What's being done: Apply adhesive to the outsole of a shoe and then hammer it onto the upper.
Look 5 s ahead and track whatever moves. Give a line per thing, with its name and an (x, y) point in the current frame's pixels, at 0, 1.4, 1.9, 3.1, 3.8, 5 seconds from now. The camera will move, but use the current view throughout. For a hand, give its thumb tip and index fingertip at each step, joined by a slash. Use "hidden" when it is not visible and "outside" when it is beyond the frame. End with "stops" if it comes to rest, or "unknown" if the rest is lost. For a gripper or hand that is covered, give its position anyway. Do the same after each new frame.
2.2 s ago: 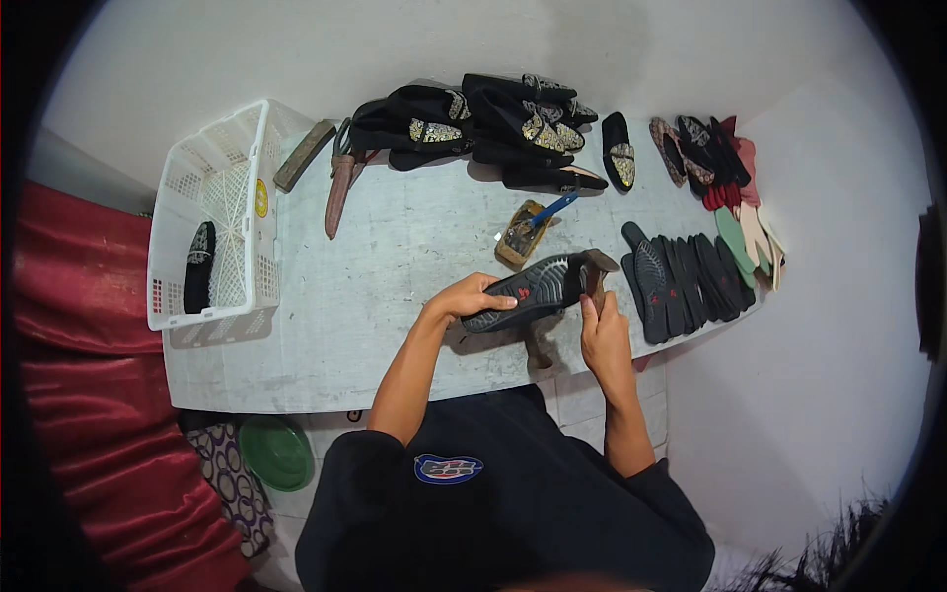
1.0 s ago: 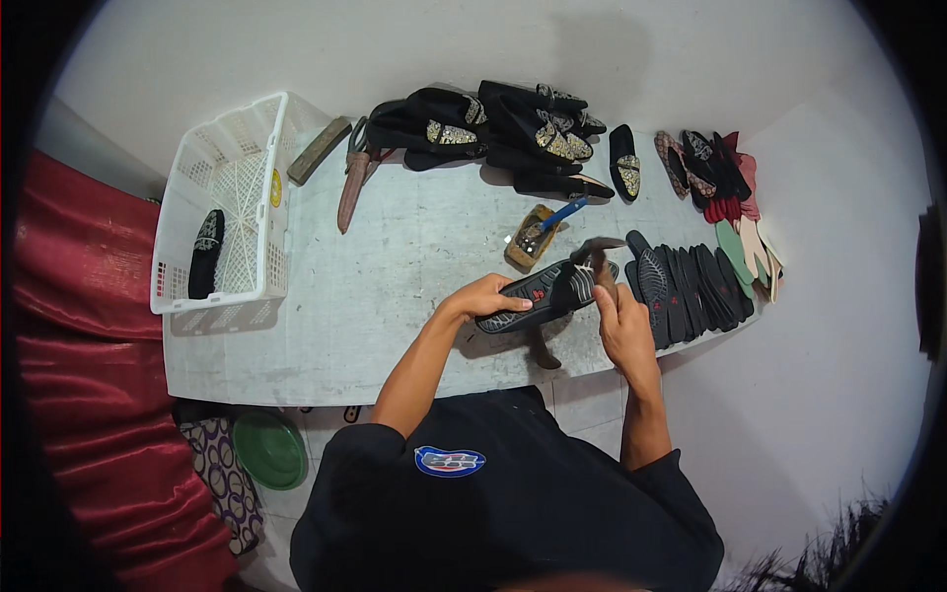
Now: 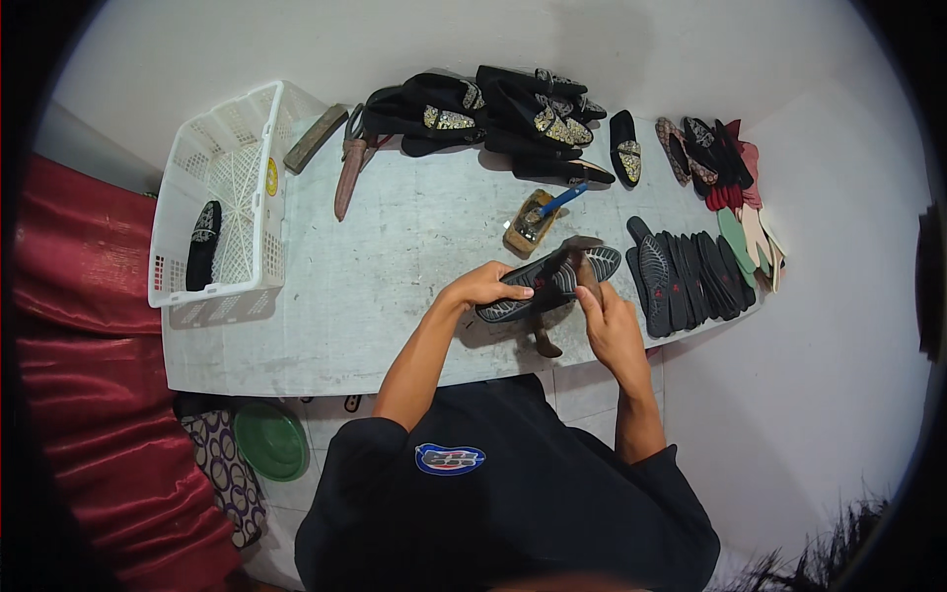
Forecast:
hammer with wooden handle: (586, 274) (590, 300) (598, 310) (665, 302) (620, 297) (630, 272)
right hand: (583, 292)/(592, 301) (584, 319)/(599, 330) (594, 323)/(607, 335) (651, 313)/(642, 328) (616, 307)/(618, 316) (627, 287)/(622, 307)

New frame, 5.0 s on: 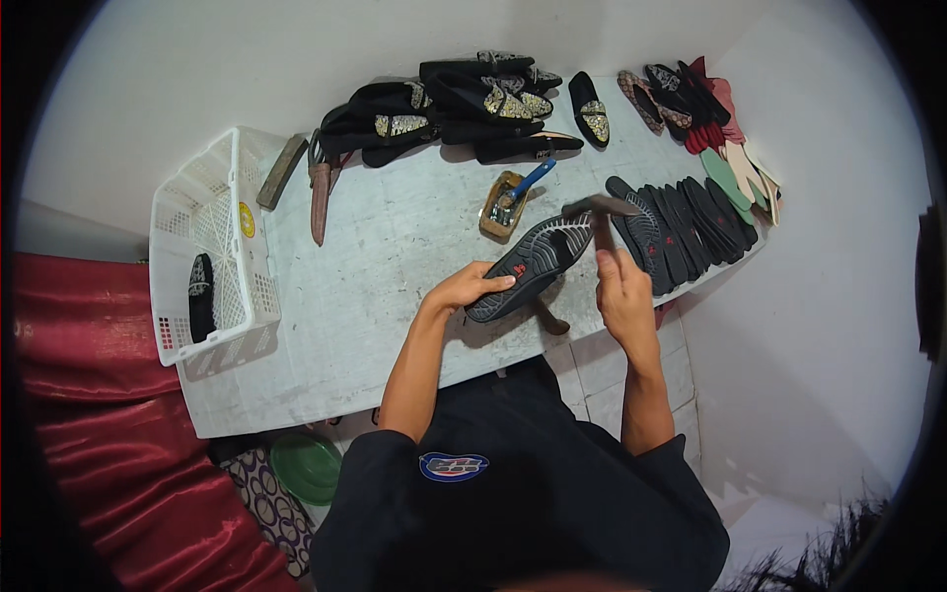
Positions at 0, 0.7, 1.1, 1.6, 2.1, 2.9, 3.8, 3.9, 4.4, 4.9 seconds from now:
black loafer with silver embroidery and ribbed sole: (530, 268) (534, 267) (533, 268) (537, 261) (554, 243) (565, 238) (573, 234) (573, 235) (582, 233) (581, 232)
hammer with wooden handle: (604, 237) (578, 274) (603, 269) (633, 238) (632, 210) (642, 204) (632, 252) (633, 243) (610, 240) (610, 237)
left hand: (514, 282)/(514, 285) (518, 283)/(520, 285) (518, 282)/(519, 284) (521, 277)/(519, 282) (540, 261)/(521, 255) (527, 253)/(519, 264) (544, 255)/(531, 260) (542, 255)/(529, 260) (551, 253)/(532, 260) (550, 254)/(530, 259)
right hand: (602, 253)/(604, 274) (577, 288)/(585, 291) (587, 286)/(591, 297) (607, 238)/(611, 248) (602, 213)/(617, 216) (612, 208)/(620, 206) (620, 277)/(624, 272) (616, 265)/(624, 263) (605, 255)/(617, 266) (603, 255)/(612, 264)

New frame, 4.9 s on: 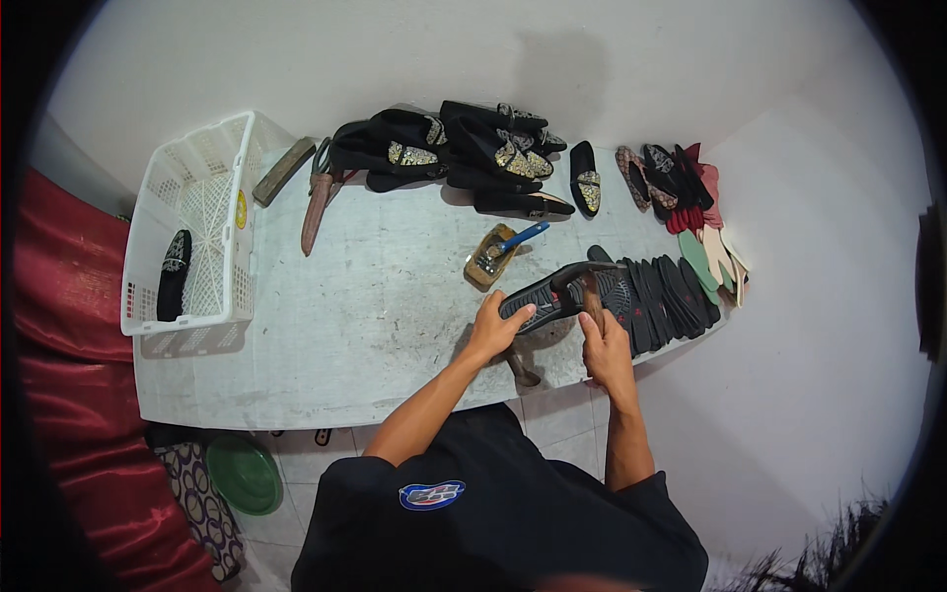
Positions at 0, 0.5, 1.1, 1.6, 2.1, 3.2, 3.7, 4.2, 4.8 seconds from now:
hammer with wooden handle: (592, 302) (594, 315) (600, 322) (587, 318) (578, 320) (575, 301) (572, 306) (564, 315) (576, 319)
left hand: (531, 308)/(509, 310) (530, 309)/(509, 311) (524, 308)/(506, 306) (520, 304)/(506, 306) (523, 305)/(513, 309) (522, 301)/(514, 310) (510, 308)/(504, 313) stops
right hand: (584, 317)/(589, 326) (587, 331)/(591, 342) (590, 335)/(596, 344) (580, 331)/(590, 344) (567, 336)/(577, 344) (569, 309)/(576, 320) (566, 320)/(573, 325) (557, 337)/(570, 341) (569, 335)/(578, 343)

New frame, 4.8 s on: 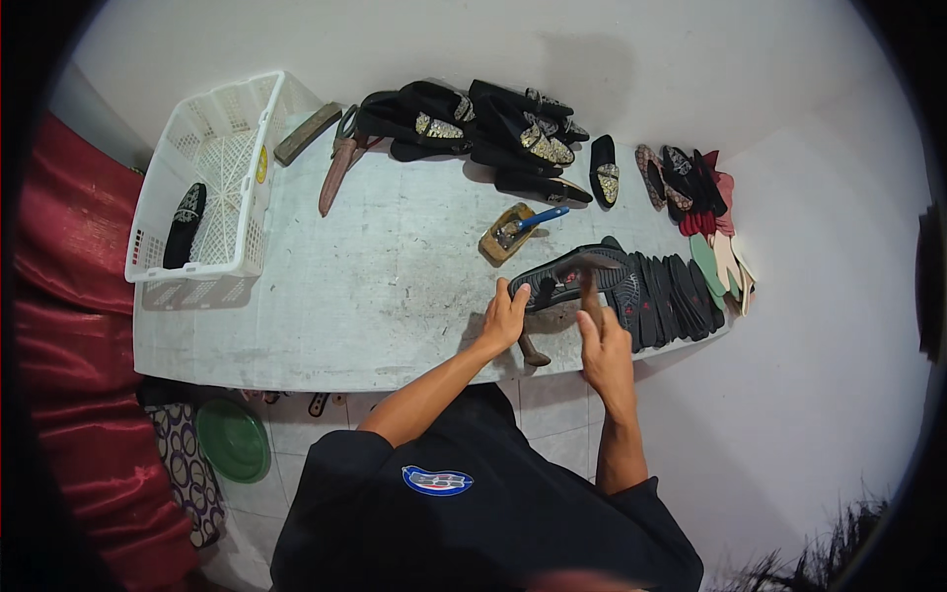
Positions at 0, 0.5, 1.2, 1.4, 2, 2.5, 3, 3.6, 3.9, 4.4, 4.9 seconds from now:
hammer with wooden handle: (590, 297) (604, 299) (580, 309) (582, 308) (566, 317) (572, 323) (579, 322) (573, 327) stops
left hand: (525, 285)/(510, 292) (523, 286)/(510, 293) (522, 284)/(510, 290) (519, 265)/(520, 268) (598, 296)/(609, 248) (589, 299)/(609, 250) (597, 302)/(614, 258) (587, 289)/(580, 265) (572, 298)/(574, 297) (570, 296)/(558, 295) (573, 296)/(553, 291)
right hand: (583, 312)/(590, 323) (592, 321)/(599, 328) (573, 324)/(579, 331) (574, 322)/(576, 329) (560, 329)/(565, 324) (562, 333)/(557, 330) (570, 329)/(567, 337) (561, 338)/(562, 341) stops

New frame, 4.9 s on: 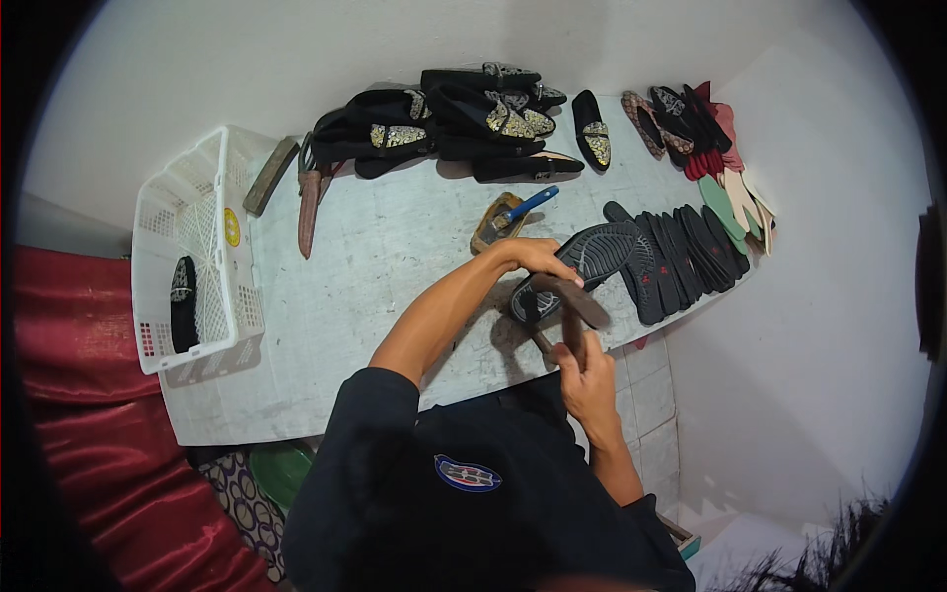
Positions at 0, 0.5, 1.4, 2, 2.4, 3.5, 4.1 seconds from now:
black loafer with silver embroidery and ribbed sole: (574, 271) (575, 268) (572, 269) (568, 273) (565, 268) (556, 268) (546, 270)
hammer with wooden handle: (573, 330) (553, 336) (556, 344) (571, 345) (577, 336) (607, 320) (599, 316)
left hand: (577, 286)/(556, 282) (582, 284)/(565, 280) (578, 288)/(569, 286) (577, 283)/(565, 280) (576, 289)/(553, 279) (555, 289)/(538, 268) (493, 307)/(480, 288)
right hand: (559, 346)/(568, 343) (551, 349)/(562, 342) (549, 363)/(562, 364) (564, 358)/(574, 362) (568, 352)/(581, 352) (597, 336)/(610, 329) (615, 266)/(613, 255)

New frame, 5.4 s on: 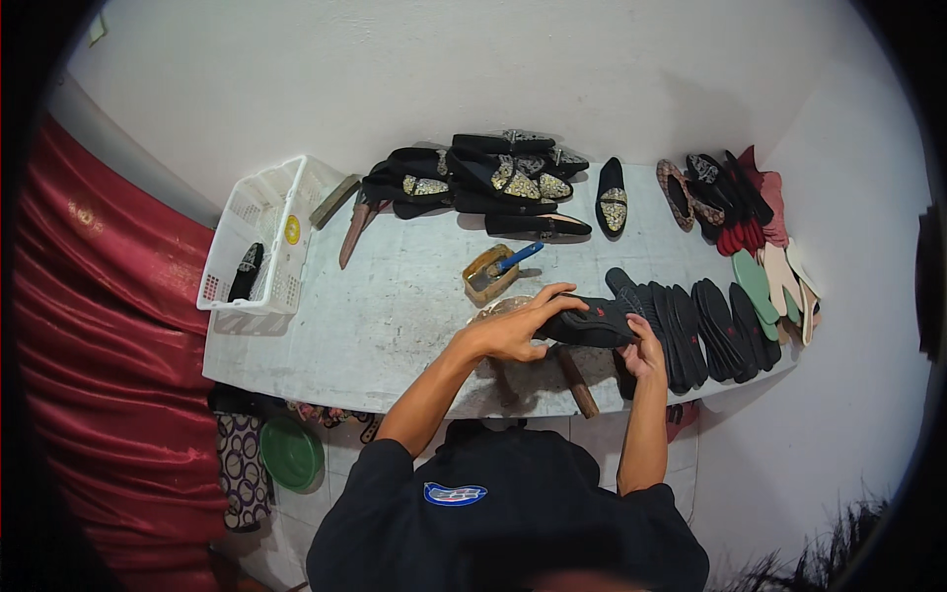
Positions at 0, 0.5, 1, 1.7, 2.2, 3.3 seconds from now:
black loafer with silver embroidery and ribbed sole: (583, 321) (578, 313) (548, 285) (345, 278) (270, 253) (281, 287)
left hand: (542, 349)/(585, 310) (545, 330)/(552, 282) (491, 293)/(481, 273) (314, 324)/(312, 296) (252, 296)/(253, 281) (273, 320)/(274, 311)
right hand: (631, 323)/(629, 316) (643, 304)/(628, 313) (642, 278)/(639, 264) (392, 223)/(392, 221) (287, 199)/(292, 199) (287, 248)/(292, 246)

